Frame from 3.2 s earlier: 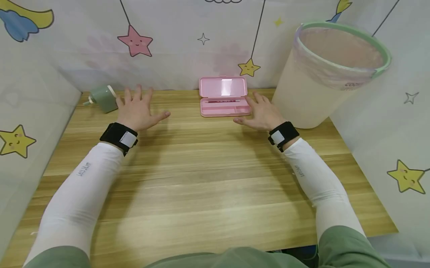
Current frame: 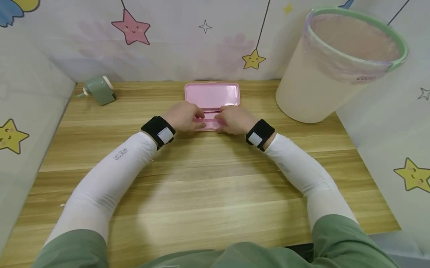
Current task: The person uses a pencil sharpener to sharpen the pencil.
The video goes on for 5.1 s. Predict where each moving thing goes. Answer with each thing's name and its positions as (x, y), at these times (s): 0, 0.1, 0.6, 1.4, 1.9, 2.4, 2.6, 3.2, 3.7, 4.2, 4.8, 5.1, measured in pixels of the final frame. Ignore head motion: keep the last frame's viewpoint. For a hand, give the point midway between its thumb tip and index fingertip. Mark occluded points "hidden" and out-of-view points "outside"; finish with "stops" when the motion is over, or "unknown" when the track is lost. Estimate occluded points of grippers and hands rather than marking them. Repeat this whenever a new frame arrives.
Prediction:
pink pencil case: (212, 108) (211, 110) (205, 119) (206, 123) (206, 126) stops
red pencil: (212, 112) (212, 112) (206, 123) (203, 130) (203, 128) (197, 112) (201, 108) (210, 102) (210, 107) (207, 110) (212, 111) (212, 112)
left hand: (201, 122) (200, 123) (194, 126) (189, 130) (191, 132) (198, 107) (198, 100) (208, 100) (191, 93) (152, 87) (110, 88) (106, 89)
right hand: (214, 127) (213, 130) (211, 139) (209, 145) (210, 149) (208, 152) (207, 149) (207, 107) (206, 112) (203, 116) (207, 115) (208, 117)

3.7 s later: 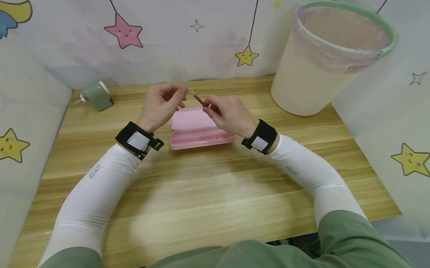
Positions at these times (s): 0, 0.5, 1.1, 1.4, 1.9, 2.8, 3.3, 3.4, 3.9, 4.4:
red pencil: (204, 105) (201, 109) (207, 109) (206, 110) (207, 112) (201, 116) (198, 121) (197, 122) (184, 123) (188, 122)
green hand-crank pencil sharpener: (97, 96) (97, 96) (100, 89) (102, 92) (103, 97) (141, 111) (149, 122) (149, 122) (153, 125) (154, 125)
left hand: (185, 93) (147, 89) (106, 92) (102, 94) (103, 97) (143, 112) (151, 122) (152, 123) (155, 127) (156, 127)
right hand: (201, 110) (198, 114) (202, 114) (203, 115) (203, 117) (198, 120) (195, 123) (195, 125) (187, 126) (193, 126)

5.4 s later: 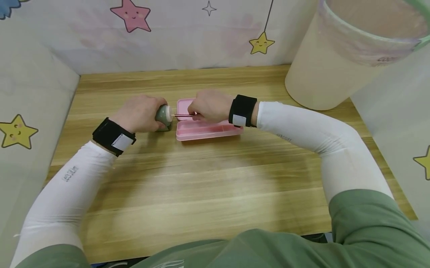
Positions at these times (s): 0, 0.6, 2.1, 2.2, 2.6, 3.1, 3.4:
red pencil: (189, 115) (187, 114) (179, 113) (178, 113) (177, 114) stops
right hand: (192, 119) (192, 119) (182, 117) (182, 117) (180, 117) (178, 116) (177, 116)

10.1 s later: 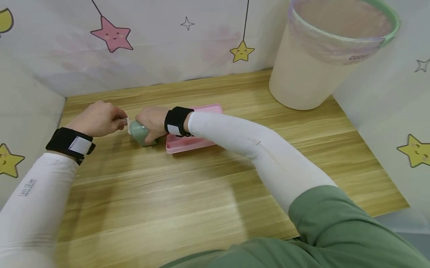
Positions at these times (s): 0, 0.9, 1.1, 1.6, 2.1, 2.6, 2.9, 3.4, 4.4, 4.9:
left hand: (125, 123) (121, 135) (122, 141) (128, 150) (131, 147) (129, 141) (128, 137) (128, 128) (123, 121) (120, 125)

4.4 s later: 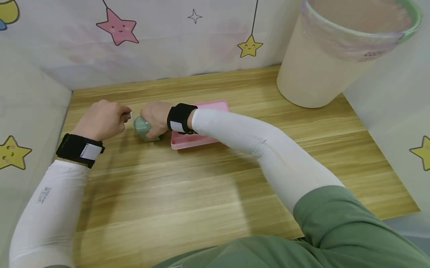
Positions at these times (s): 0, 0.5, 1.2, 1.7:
left hand: (128, 116) (125, 120) (128, 144) (134, 143)

